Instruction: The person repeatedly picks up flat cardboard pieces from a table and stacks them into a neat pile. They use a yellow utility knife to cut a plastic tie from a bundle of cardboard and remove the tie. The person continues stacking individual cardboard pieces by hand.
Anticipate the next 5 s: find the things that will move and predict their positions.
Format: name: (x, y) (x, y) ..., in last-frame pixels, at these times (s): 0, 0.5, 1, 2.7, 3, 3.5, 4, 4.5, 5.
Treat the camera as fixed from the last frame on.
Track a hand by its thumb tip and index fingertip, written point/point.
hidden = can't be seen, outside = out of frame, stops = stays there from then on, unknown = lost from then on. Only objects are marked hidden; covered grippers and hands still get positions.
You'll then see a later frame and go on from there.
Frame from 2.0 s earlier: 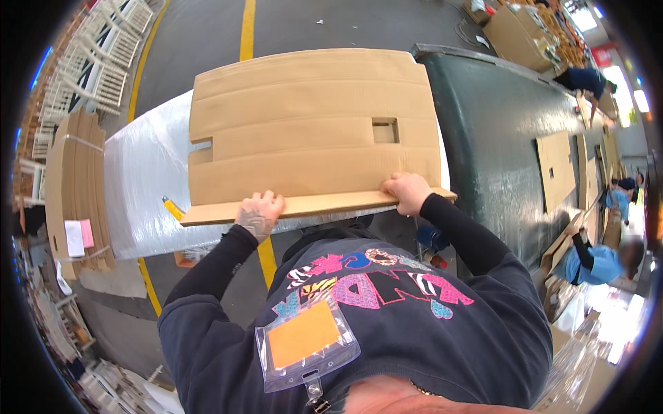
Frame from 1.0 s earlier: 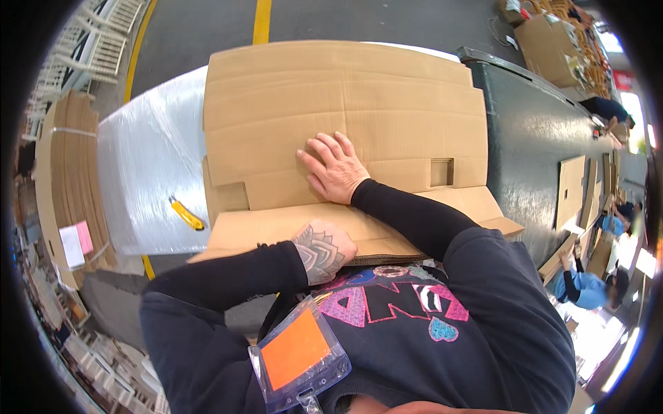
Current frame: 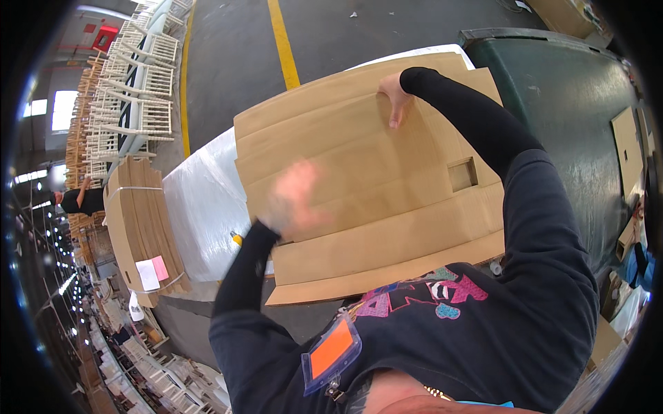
bunch of creased cardboard sheets: (373, 186) (373, 184) (381, 196) (466, 201) (596, 149) (621, 180) stops
bunch of creased cardboard sheets: (331, 88) (331, 88) (331, 88) (331, 88) (331, 88) (363, 150) (368, 146) (373, 149) (373, 149)
left hand: (324, 215)/(318, 170) (303, 163)/(292, 135) (321, 162)/(308, 137) (423, 122)/(421, 82) (484, 45)/outside (272, 205)/(251, 222) (262, 200)/(260, 213) (253, 200)/(258, 215) (239, 203)/(241, 218)
right hand: (396, 131)/(385, 109) (400, 128)/(391, 102) (407, 130)/(404, 114) (547, 161)/(560, 130) (633, 186)/(633, 179) (555, 161)/(563, 152) (497, 163)/(496, 162) (504, 165)/(500, 161) (506, 157)/(505, 162)

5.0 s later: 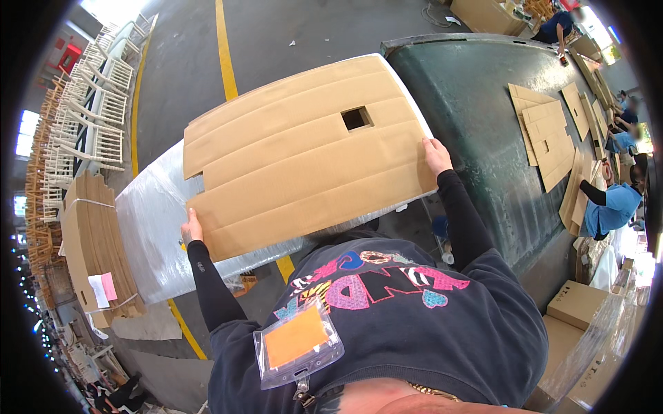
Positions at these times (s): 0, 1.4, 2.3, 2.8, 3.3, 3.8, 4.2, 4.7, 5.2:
bunch of creased cardboard sheets: (306, 153) (306, 173) (304, 180) (301, 169) (309, 187) stops
left hand: (189, 201)/(191, 220) (276, 244)/(249, 216) (279, 246)/(274, 226) (274, 238)/(278, 228) (317, 261)/(317, 255) (323, 247)/(320, 250) (320, 254)/(320, 251) (311, 256)/(313, 250) (255, 154)/(244, 129)
right hand: (420, 135)/(423, 143) (406, 165)/(410, 170) (378, 214)/(366, 197) (378, 198)/(375, 197) (282, 197)/(280, 178) (277, 211)/(264, 190) (277, 205)/(263, 188) (278, 173)/(270, 157) (318, 134)/(313, 105)

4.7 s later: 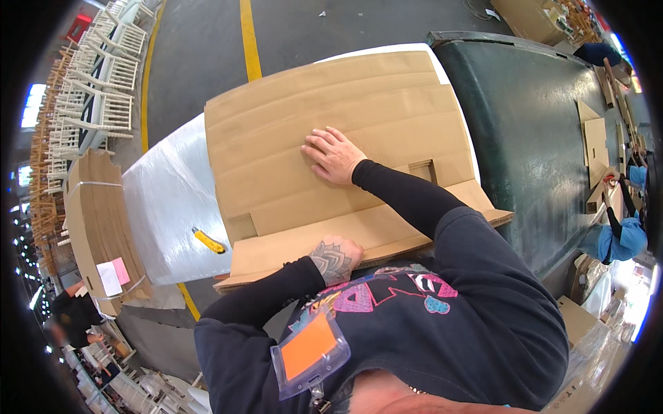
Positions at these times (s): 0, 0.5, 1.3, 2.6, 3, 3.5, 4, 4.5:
bunch of creased cardboard sheets: (342, 176) (351, 171) (343, 182) (302, 159) (406, 206) (555, 108) (563, 129) (591, 161)
bunch of creased cardboard sheets: (326, 72) (326, 72) (326, 72) (326, 72) (326, 72) (326, 72) (338, 150) (338, 135)
left hand: (347, 268)/(349, 260) (286, 141)/(273, 109) (282, 166)/(270, 141) (328, 140)/(326, 129) (313, 130)/(299, 118) unknown
right hand: (313, 167)/(305, 147) (361, 125)/(358, 89) (377, 138)/(374, 112) (327, 203)/(308, 197) (320, 199)/(297, 189) (585, 120)/(589, 103) (562, 156)/(570, 168) (460, 150)/(462, 148)

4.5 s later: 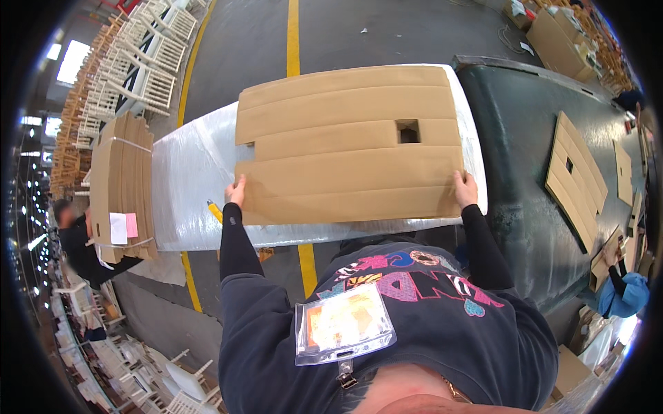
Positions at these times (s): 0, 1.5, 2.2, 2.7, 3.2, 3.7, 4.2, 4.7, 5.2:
bunch of creased cardboard sheets: (350, 145) (363, 154) (352, 138) (348, 168) (350, 179) (347, 179) (347, 168) (347, 187) (344, 177)
left hand: (247, 169)/(236, 180) (244, 166)/(236, 184) (238, 181)/(224, 172) (246, 193)/(227, 206) (306, 234)/(312, 217) (306, 236)/(309, 221) (301, 229)/(307, 221) (329, 252)/(327, 249) (332, 239)/(330, 240)
right hand: (453, 169)/(458, 169) (465, 164)/(472, 177) (465, 169)/(470, 156) (438, 181)/(451, 189) (440, 190)/(463, 191) (403, 232)/(396, 218) (411, 218)/(399, 213) (308, 186)/(307, 168) (311, 194)/(303, 177)

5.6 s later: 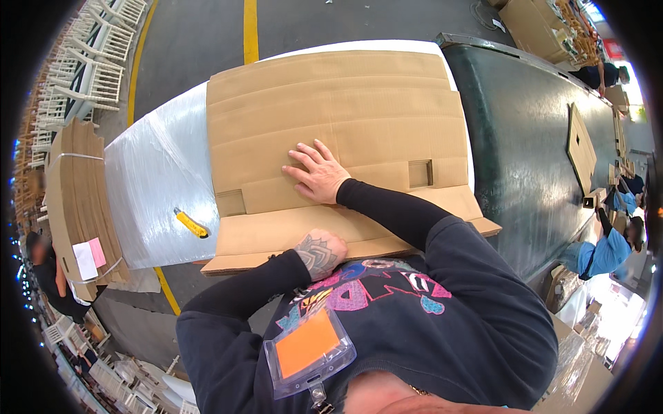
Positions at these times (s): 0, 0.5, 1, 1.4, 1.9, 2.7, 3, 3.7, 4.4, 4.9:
bunch of creased cardboard sheets: (340, 166) (345, 167) (349, 165) (351, 165) (344, 168) (347, 158) (345, 150) (357, 159) (559, 158) (579, 179)
bunch of creased cardboard sheets: (331, 64) (331, 64) (331, 64) (331, 64) (331, 64) (331, 64) (331, 64) (331, 64) (331, 64) (334, 133)
stack of flat cardboard sheets: hidden hidden hidden hidden hidden hidden hidden hidden (375, 161) (343, 142)
left hand: (332, 258)/(330, 253) (328, 272)/(330, 250) (291, 132)/(281, 98) (288, 137)/(276, 104) (278, 143)/(272, 114) (308, 103)/(303, 72) (313, 96)/(306, 69) (311, 123)/(301, 105) (313, 50)/(283, 19) (219, 178)/(197, 199)
right hand: (298, 185)/(288, 167) (303, 144)/(299, 118) (305, 141)/(306, 116) (364, 117)/(367, 88) (377, 122)/(373, 96) (322, 179)/(305, 173) (306, 186)/(289, 178) (337, 187)/(329, 163) (578, 198)/(571, 194) (467, 160)/(470, 155)

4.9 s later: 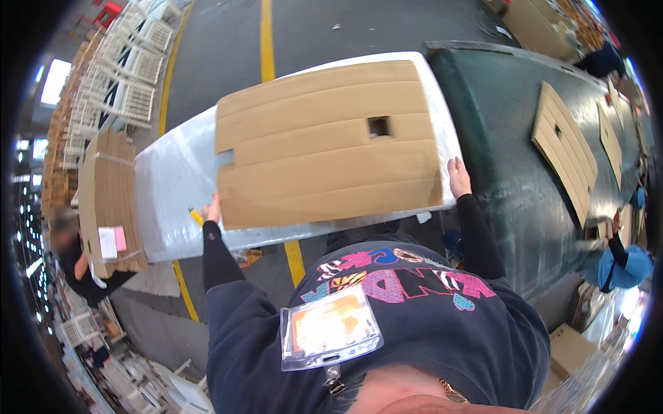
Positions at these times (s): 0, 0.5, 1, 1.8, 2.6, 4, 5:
bunch of creased cardboard sheets: (329, 145) (331, 139) (329, 149) (335, 156) (326, 152) (334, 176) (336, 179)
stack of flat cardboard sheets: (329, 149) (318, 147) (302, 76) stops
left hand: (220, 178)/(205, 198) (229, 179)/(225, 194) (222, 181)/(200, 187) (296, 223)/(302, 202) (309, 220)/(308, 218) (316, 240)/(318, 232) (271, 146)/(269, 123)
right hand: (449, 157)/(457, 153) (438, 146)/(445, 155) (440, 148)/(449, 157) (398, 211)/(396, 186) (406, 203)/(401, 197) (290, 183)/(280, 163) (352, 127)/(346, 101)

